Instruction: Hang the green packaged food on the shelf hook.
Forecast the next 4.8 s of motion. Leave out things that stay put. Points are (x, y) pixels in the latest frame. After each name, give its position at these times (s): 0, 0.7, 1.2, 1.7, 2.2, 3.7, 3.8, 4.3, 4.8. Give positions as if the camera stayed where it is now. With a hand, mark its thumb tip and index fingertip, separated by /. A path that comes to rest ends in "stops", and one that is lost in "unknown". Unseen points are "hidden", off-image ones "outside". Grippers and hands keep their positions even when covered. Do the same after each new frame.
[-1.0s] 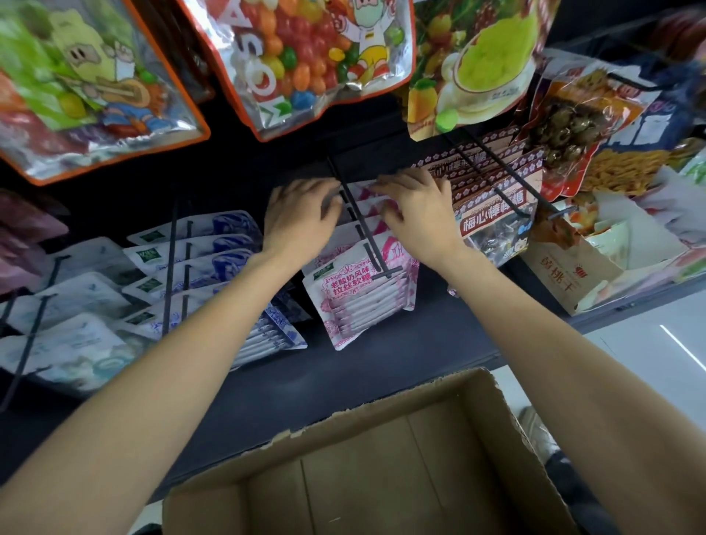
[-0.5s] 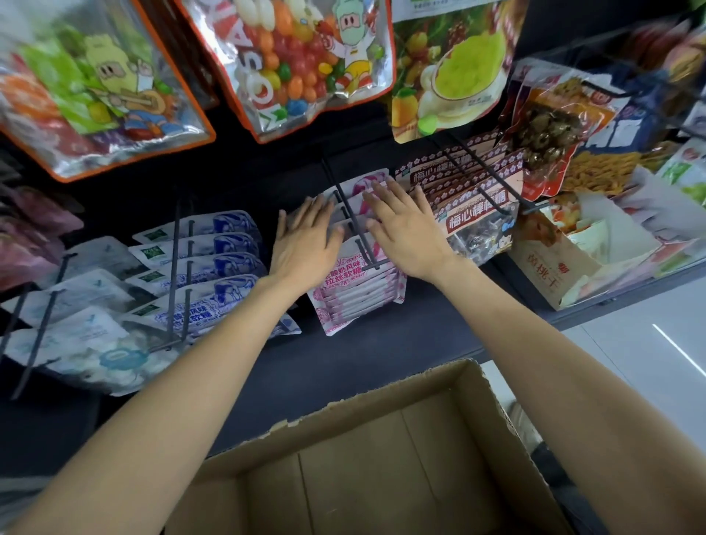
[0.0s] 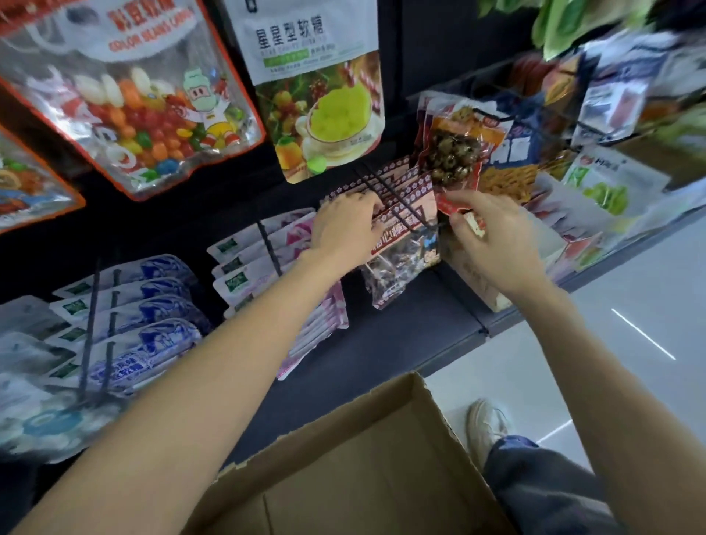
left hand: (380, 213)/(380, 197) (398, 225)/(399, 221) (371, 223)/(380, 210) (372, 202)/(369, 193) (367, 191)/(362, 189) (410, 231)/(379, 199) (410, 234)/(382, 200) (390, 242)/(401, 205) (385, 236)/(397, 196)
right hand: (457, 210)/(448, 195) (431, 248)/(419, 214) (427, 240)/(413, 208) (430, 238)/(414, 206) (432, 238)/(415, 204) (405, 188)/(401, 161) (408, 188)/(402, 160) (411, 198)/(409, 174) (417, 199)/(411, 177)

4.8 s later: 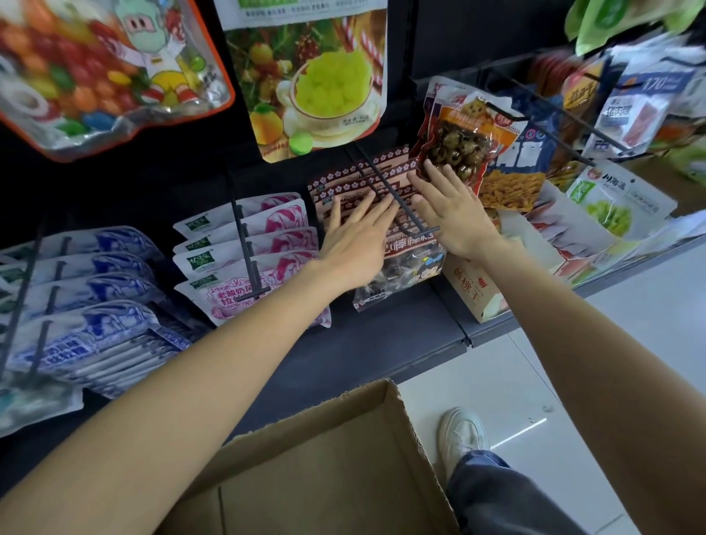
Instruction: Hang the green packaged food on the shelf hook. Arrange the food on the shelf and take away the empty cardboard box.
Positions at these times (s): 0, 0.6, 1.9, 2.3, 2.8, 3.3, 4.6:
empty cardboard box: (314, 474) (314, 474) outside (473, 510) (624, 445) outside hidden
left hand: (376, 232)/(395, 190) (378, 249)/(382, 207) outside/(193, 518) (334, 521)/(314, 451) (468, 375)/(453, 327) (625, 377)/(522, 312) unknown
right hand: (416, 196)/(412, 171) (454, 185)/(441, 171) outside outside outside outside unknown

